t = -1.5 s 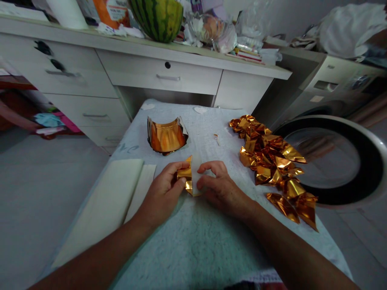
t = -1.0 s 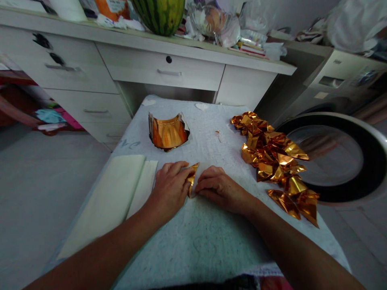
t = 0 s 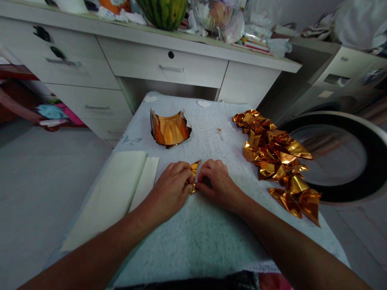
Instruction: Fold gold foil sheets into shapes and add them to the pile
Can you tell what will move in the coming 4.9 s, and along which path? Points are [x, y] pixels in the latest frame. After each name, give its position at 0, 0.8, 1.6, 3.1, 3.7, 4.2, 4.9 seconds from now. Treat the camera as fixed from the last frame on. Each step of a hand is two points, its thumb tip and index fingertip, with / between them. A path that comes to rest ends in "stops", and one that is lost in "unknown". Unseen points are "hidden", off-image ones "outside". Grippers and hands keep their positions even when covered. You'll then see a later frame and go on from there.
gold foil sheet with white backing: [194, 175] [194, 175] [194, 175] [199, 176] [202, 180] [203, 175] [195, 176]
left hand: [189, 184]/[193, 187] [192, 186]/[193, 189] [193, 188]/[192, 189] [191, 190]/[195, 191] [191, 189]/[195, 169] [189, 177]/[193, 163] [182, 172]/[191, 174]
right hand: [197, 184]/[199, 185] [198, 183]/[199, 185] [199, 183]/[199, 182] [207, 164]/[201, 163] [211, 165]/[208, 171] [212, 169]/[213, 169] [210, 182]/[205, 182]

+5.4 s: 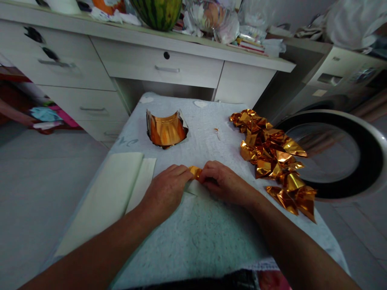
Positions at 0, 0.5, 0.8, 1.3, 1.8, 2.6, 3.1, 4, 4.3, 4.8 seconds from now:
left hand: [186, 179]/[194, 182] [193, 197]/[196, 187] [194, 194]/[198, 185] [194, 191]/[198, 187] [196, 193]/[195, 194] [197, 190]/[197, 194] [199, 188]/[197, 193] [198, 188]/[199, 192] [197, 189]/[197, 192] [196, 189]/[202, 188]
right hand: [206, 183]/[201, 187] [207, 201]/[204, 189] [209, 200]/[204, 188] [211, 199]/[204, 189] [209, 188]/[206, 191] [208, 184]/[203, 182] [205, 186]/[203, 182] [205, 186]/[204, 184] [204, 185]/[203, 184] [208, 181]/[204, 185]

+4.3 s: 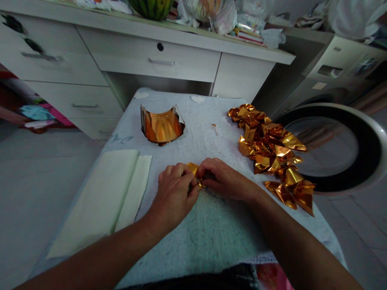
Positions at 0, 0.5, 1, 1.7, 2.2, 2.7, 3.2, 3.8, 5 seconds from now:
left hand: [194, 185]/[195, 189] [194, 186]/[200, 184] [194, 187]/[199, 184] [190, 188]/[198, 184] [189, 189]/[198, 186] [193, 192]/[198, 186] [192, 188]/[197, 186] [176, 173]/[181, 165] [183, 181]/[185, 183]
right hand: [202, 181]/[201, 181] [206, 178]/[202, 181] [201, 182]/[201, 181] [204, 184]/[201, 181] [209, 186]/[204, 184] [205, 186]/[200, 186] [201, 188]/[199, 185] [202, 185]/[199, 185] [210, 184]/[202, 184]

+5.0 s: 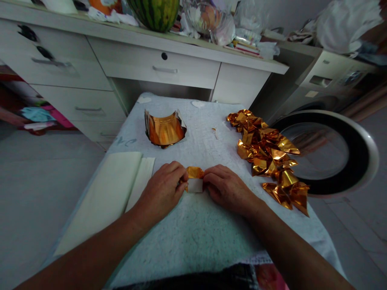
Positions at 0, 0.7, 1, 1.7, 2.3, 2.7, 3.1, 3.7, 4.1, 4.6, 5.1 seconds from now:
gold foil sheet with white backing: [194, 178] [194, 177] [195, 176] [197, 177] [199, 175] [199, 171] [201, 171] [207, 172] stops
left hand: [184, 182]/[186, 184] [184, 182]/[188, 184] [181, 190]/[190, 186] [193, 192]/[193, 187] [191, 186]/[201, 182] [191, 187]/[210, 179] [193, 188]/[211, 180] [199, 178]/[208, 179] stops
right hand: [210, 185]/[203, 185] [208, 182]/[204, 185] [211, 181]/[205, 184] [215, 172]/[209, 172] [213, 173]/[210, 170] [214, 172]/[210, 171] [221, 175]/[209, 175] [213, 179]/[212, 176] [213, 174]/[210, 173] stops

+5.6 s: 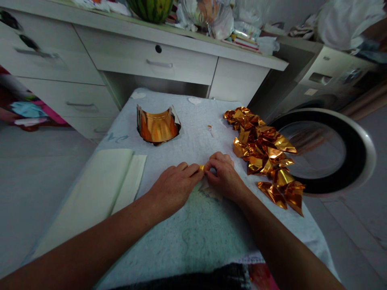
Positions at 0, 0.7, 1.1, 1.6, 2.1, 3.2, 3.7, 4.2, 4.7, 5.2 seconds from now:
gold foil sheet with white backing: [201, 168] [199, 170] [197, 170] [196, 169] [196, 169] [196, 169] [195, 168] stops
left hand: [192, 179]/[203, 177] [198, 189]/[203, 187] [201, 186]/[205, 188] [204, 183]/[203, 188] [206, 182]/[203, 192] [202, 183]/[201, 190] [203, 184]/[205, 188] [204, 187]/[203, 191] stops
right hand: [208, 171]/[205, 173] [208, 188]/[208, 187] [208, 187]/[207, 185] [208, 185]/[208, 185] [207, 185]/[208, 187] [208, 184]/[207, 185] [207, 183]/[207, 186] [210, 181]/[208, 183] [211, 183]/[208, 179] [211, 180]/[209, 181]

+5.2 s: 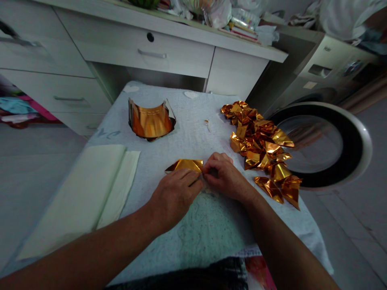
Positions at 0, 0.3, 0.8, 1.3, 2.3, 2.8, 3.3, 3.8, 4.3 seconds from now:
right hand: [207, 176]/[205, 177] [207, 171]/[205, 173] [208, 176]/[204, 173] [206, 167]/[205, 168] [207, 170]/[203, 169] [205, 166]/[204, 168] [208, 165]/[204, 164] [205, 167]/[204, 167] [205, 165]/[204, 166]

